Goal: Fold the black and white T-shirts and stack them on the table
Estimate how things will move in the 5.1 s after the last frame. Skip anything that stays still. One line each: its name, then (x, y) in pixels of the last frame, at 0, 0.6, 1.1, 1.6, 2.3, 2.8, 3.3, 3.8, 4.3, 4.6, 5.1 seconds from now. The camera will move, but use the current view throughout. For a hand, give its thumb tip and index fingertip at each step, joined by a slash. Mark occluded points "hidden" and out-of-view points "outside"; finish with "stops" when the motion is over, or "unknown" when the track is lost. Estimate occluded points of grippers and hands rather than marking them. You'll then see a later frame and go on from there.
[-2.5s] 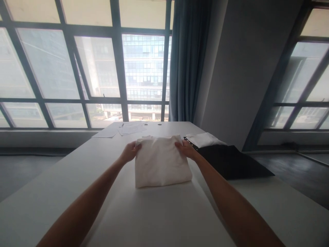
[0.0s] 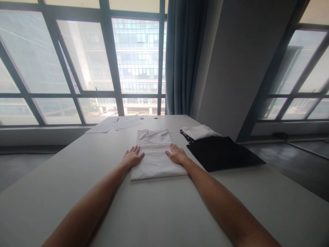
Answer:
white T-shirt: (157, 156) (157, 154) (154, 148) (156, 153) (154, 164) (156, 166) (154, 168) (153, 168) (152, 165) (156, 167) (154, 166)
left hand: (144, 153)/(140, 147) (148, 177)/(150, 171) (143, 156)/(142, 152) (132, 158)/(133, 155) (134, 144)/(130, 145) (140, 152)/(135, 144) (152, 156)/(153, 149) (147, 156)/(142, 150) (167, 172)/(166, 162) (150, 159)/(147, 152) (135, 153)/(131, 150)
right hand: (166, 151)/(169, 145) (169, 152)/(170, 152) (172, 158)/(170, 157) (182, 154)/(181, 151) (171, 139)/(170, 135) (171, 140)/(170, 136) (153, 153)/(152, 146) (158, 152)/(162, 147) (165, 150)/(170, 146) (165, 150)/(170, 146) (165, 155)/(171, 154)

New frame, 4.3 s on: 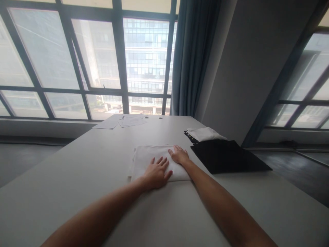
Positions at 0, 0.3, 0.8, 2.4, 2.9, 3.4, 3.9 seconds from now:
white T-shirt: (157, 163) (161, 165) (159, 164) (224, 152) (228, 152) (225, 153) (225, 153)
left hand: (172, 171)/(170, 161) (155, 158)/(152, 150) (141, 150)/(137, 147) (140, 149)/(139, 151) (141, 150)/(139, 151) (145, 153)/(143, 148) (146, 155)/(145, 151)
right hand: (169, 150)/(174, 146) (169, 150)/(174, 146) (169, 155)/(175, 154) (194, 140)/(198, 134) (199, 151)/(196, 144) (162, 153)/(165, 147) (161, 154)/(163, 149)

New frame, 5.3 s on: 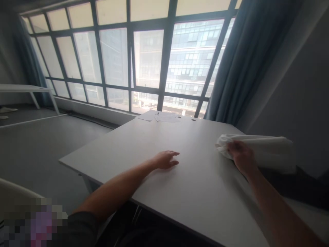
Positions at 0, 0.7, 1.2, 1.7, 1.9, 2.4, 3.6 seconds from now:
white T-shirt: hidden (195, 158) (195, 153) (183, 151) (182, 149) (176, 153) (156, 147)
left hand: (178, 163)/(179, 154) (169, 147)/(171, 145) (169, 139)/(169, 141) (143, 126)/(147, 127) (135, 125)/(138, 125) (181, 167)/(181, 160) (126, 118)/(126, 116)

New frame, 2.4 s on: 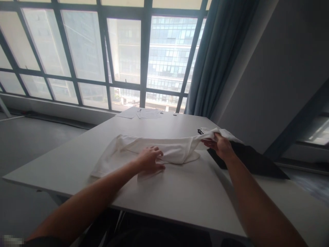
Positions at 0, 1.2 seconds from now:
white T-shirt: (157, 149) (135, 146)
left hand: (161, 161)/(161, 155) (97, 117)/(97, 114)
right hand: (213, 131)/(209, 134) (185, 156)/(184, 151)

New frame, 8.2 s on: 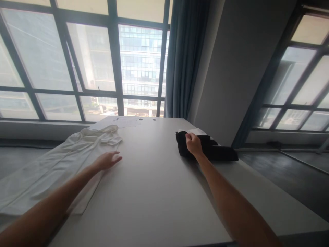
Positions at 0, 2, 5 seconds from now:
black T-shirt: (208, 148) (133, 176) (73, 150)
left hand: (127, 158)/(125, 154) (93, 142)/(88, 146) unknown
right hand: (186, 135)/(185, 140) (144, 118)/(147, 127) (178, 140)/(181, 135)

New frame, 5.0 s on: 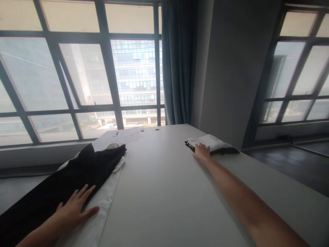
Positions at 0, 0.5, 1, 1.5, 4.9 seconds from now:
white T-shirt: (212, 141) (210, 138) (151, 213) (144, 172) (77, 194)
right hand: (193, 153)/(194, 146) (212, 135)/(210, 134) (161, 134)/(165, 144) (176, 109)/(175, 123) (202, 132)/(201, 133)

